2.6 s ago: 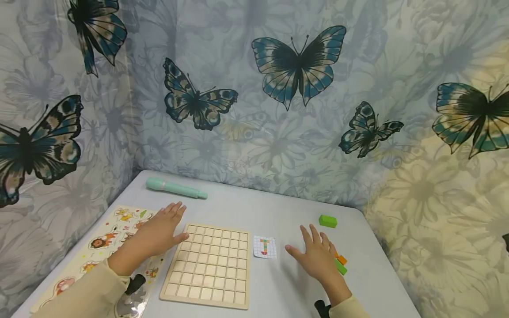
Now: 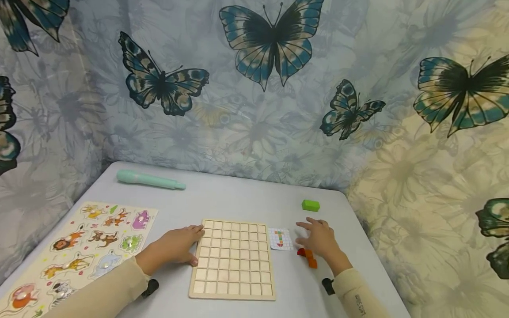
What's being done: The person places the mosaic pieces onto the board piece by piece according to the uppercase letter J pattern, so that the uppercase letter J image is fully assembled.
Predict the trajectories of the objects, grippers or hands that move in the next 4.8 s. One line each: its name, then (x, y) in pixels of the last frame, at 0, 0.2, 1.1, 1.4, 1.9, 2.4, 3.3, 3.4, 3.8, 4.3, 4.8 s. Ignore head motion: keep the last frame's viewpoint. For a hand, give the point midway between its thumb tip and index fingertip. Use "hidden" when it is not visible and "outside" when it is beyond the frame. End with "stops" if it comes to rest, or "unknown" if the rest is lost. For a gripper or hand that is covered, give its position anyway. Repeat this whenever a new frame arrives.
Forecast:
green square tile: (323, 254) (323, 254) (323, 251) (319, 242) (242, 232) (235, 232) stops
orange square tile: (323, 243) (323, 243) (323, 243) (323, 243) (323, 243) (323, 243) (323, 243) (323, 241) (322, 242) (312, 233) (236, 229)
right hand: (306, 235) (329, 240) (334, 256) (328, 250) (252, 236) (244, 235) (331, 242) (334, 246) (333, 248) (322, 239) (247, 232)

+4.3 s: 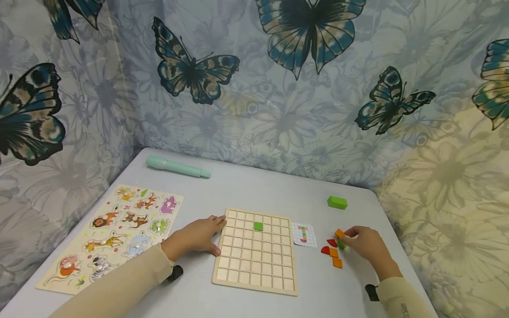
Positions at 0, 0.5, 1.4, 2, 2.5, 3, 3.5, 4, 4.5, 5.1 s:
orange square tile: (340, 233) (260, 222) (249, 224) stops
orange square tile: (341, 235) (341, 235) (341, 235) (341, 235) (341, 235) (342, 232) (279, 229) (268, 228) stops
right hand: (350, 240) (271, 226) (256, 227) (334, 228) (352, 237) (352, 237) (290, 231) (277, 230) (322, 227) (351, 249)

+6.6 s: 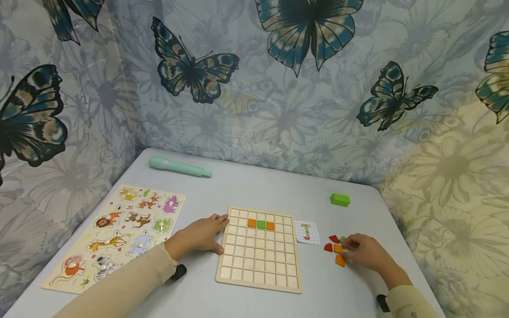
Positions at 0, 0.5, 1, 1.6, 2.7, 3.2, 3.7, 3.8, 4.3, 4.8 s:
orange square tile: (338, 248) (288, 236) (262, 233) stops
green square tile: (343, 239) (343, 239) (343, 239) (343, 239) (304, 240) (263, 243) stops
right hand: (349, 252) (302, 239) (271, 237) (302, 232) (316, 244) (274, 247) (271, 245) (277, 244) (351, 266) (345, 262)

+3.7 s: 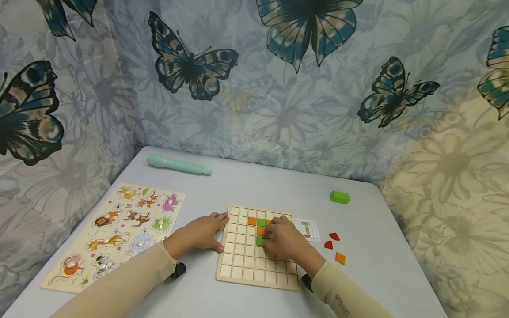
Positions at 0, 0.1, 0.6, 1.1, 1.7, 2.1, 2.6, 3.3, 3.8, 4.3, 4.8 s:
orange square tile: (340, 258) (340, 258) (340, 258) (334, 256) (265, 251) (260, 251) stops
red quarter-circle tile: (334, 236) (334, 236) (334, 236) (334, 236) (334, 236) (334, 236) (334, 236) (335, 237) (337, 237) (339, 237) (272, 259)
right hand: (271, 243) (278, 242) (352, 264) (345, 260) (274, 253) (270, 254) (299, 242) (347, 240) (349, 243) (349, 244) (283, 264)

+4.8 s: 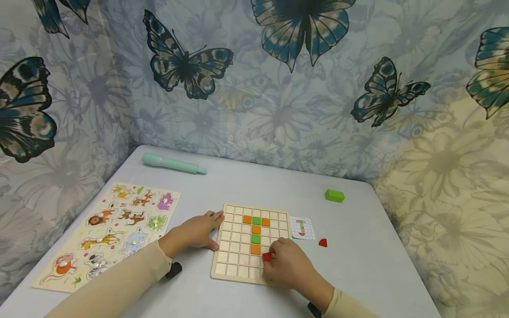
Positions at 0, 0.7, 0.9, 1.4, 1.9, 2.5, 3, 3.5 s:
red quarter-circle tile: (267, 257) (253, 259) (253, 259) (254, 260) (254, 260) (254, 260) hidden hidden
red quarter-circle tile: (323, 243) (323, 243) (323, 243) (323, 242) (324, 240) (263, 252) (244, 259) (245, 257)
right hand: (278, 262) (261, 262) (261, 262) (332, 245) (335, 246) (272, 256) (253, 263) (253, 262)

